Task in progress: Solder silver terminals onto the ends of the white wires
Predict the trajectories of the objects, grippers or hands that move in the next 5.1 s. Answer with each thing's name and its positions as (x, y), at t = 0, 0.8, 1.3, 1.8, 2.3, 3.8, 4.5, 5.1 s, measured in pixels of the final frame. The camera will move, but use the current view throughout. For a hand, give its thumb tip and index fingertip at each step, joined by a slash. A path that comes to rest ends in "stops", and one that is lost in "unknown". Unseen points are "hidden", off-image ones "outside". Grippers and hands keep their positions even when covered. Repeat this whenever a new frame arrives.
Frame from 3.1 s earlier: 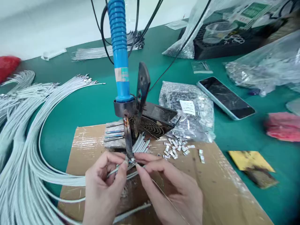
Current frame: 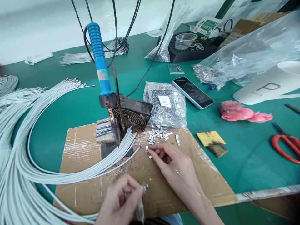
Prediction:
thin solder wire: (187, 182) (169, 182) (163, 186) (162, 188) (168, 199) (165, 193) (151, 189) (169, 180)
white wire: (140, 203) (126, 186) (126, 195) (123, 206) (121, 212) (115, 201) (124, 190) (113, 191)
small silver terminal: (147, 149) (140, 172) (132, 179) (131, 184) (133, 189) (135, 189) (129, 177) (141, 174)
left hand: (140, 182)/(138, 194) (127, 171)/(128, 172) (130, 178)/(127, 191) (128, 182)/(130, 196) (130, 186)/(131, 201) (132, 184)/(128, 199) (131, 173)/(126, 180) (135, 178)/(128, 183)
right hand: (151, 148)/(150, 151) (139, 169)/(139, 175) (134, 175)/(128, 181) (132, 181)/(124, 182) (137, 186)/(127, 190) (130, 189)/(131, 197) (134, 180)/(125, 180) (139, 168)/(138, 173)

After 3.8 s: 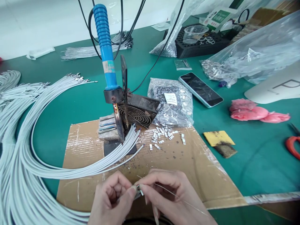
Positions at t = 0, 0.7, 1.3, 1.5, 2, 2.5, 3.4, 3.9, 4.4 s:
thin solder wire: (171, 193) (156, 188) (176, 180) (174, 182) (172, 185) (170, 185) (146, 166) (148, 167) (150, 168)
white wire: (120, 200) (130, 190) (117, 191) (117, 190) (117, 189) (117, 185) (114, 171) (112, 166) (111, 164)
small silver terminal: (139, 187) (133, 175) (145, 173) (142, 176) (137, 177) (136, 177) (131, 159) (128, 153) (127, 151)
left hand: (137, 183)/(131, 197) (136, 172)/(130, 178) (140, 176)/(132, 181) (136, 175)/(130, 182) (134, 175)/(133, 186) (132, 174)/(132, 184) (128, 161)/(126, 169) (124, 155)/(123, 162) (123, 153)/(123, 160)
right hand: (134, 187)/(134, 195) (137, 179)/(128, 179) (143, 167)/(142, 171) (140, 168)/(140, 174) (137, 173)/(134, 175) (137, 174)/(131, 173) (149, 160)/(155, 177) unknown

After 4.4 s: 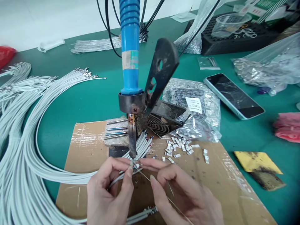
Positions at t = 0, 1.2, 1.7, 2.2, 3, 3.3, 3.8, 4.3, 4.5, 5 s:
thin solder wire: (166, 196) (167, 189) (167, 190) stops
white wire: (117, 179) (114, 172) stops
small silver terminal: (137, 166) (135, 160) stops
left hand: (132, 167)/(130, 176) (129, 160)/(127, 166) (130, 160)/(128, 167) (129, 160)/(128, 167) (129, 162)/(128, 167) (129, 162)/(128, 167) (129, 163)/(128, 167) (131, 162)/(128, 169) (130, 163)/(128, 169) (129, 163)/(128, 168)
right hand: (150, 176)/(157, 194) (150, 166)/(154, 183) (149, 168)/(153, 186) (149, 166)/(154, 184) (147, 167)/(152, 185) (147, 167)/(152, 185) (145, 168)/(152, 186) (145, 168)/(151, 184) (146, 168)/(151, 184) (145, 168)/(149, 183)

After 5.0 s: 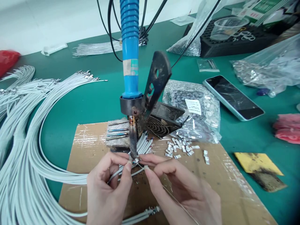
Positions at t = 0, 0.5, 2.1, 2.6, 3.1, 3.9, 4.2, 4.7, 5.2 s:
thin solder wire: (168, 191) (167, 190) (235, 207) (231, 214) (238, 222) outside outside outside outside
white wire: (116, 174) (115, 174) (136, 206) stops
white wire: (137, 173) (137, 173) (130, 181) hidden hidden outside outside (129, 220) (125, 216)
small silver terminal: (136, 161) (136, 161) (165, 197) stops
small silver terminal: hidden hidden (173, 162) (176, 166) (184, 194) (148, 202) (149, 203) (154, 207) (154, 208)
left hand: (130, 163)/(130, 168) (130, 163)/(129, 169) (110, 190)/(113, 188) unknown
right hand: (146, 168)/(150, 183) (145, 170)/(148, 180) (186, 164)/(181, 164) (178, 172)/(178, 175) (181, 185)/(179, 190) (148, 202)/(140, 202) (150, 204)/(142, 206) (153, 205)/(148, 211) (167, 211)/outside

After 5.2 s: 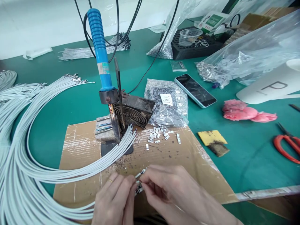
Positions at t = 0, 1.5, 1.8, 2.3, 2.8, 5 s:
thin solder wire: (180, 208) (172, 191) (177, 184) (176, 187) (173, 184) (146, 168)
white wire: (115, 194) (119, 192) (116, 190) (116, 188) (116, 187) (106, 165)
small silver terminal: (138, 182) (140, 180) (146, 173) (144, 173) (138, 174) (124, 149)
left hand: (131, 183)/(139, 187) (137, 179)/(133, 185) (137, 177)/(131, 184) (136, 177)/(131, 181) (131, 176)/(129, 181) (122, 154)/(119, 159)
right hand: (148, 183)/(145, 198) (143, 174)/(142, 187) (147, 169)/(141, 171) (145, 171)/(137, 168) (138, 169)/(137, 175) (135, 156)/(139, 169)

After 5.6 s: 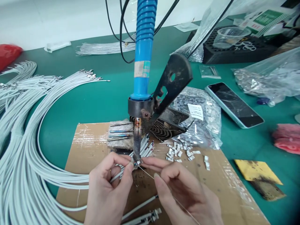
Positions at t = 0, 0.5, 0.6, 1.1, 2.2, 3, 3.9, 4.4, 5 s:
right hand: (155, 172)/(160, 190) (152, 170)/(158, 188) (153, 170)/(158, 188) (153, 169)/(159, 189) (151, 170)/(155, 189) (151, 169)/(155, 187) stops

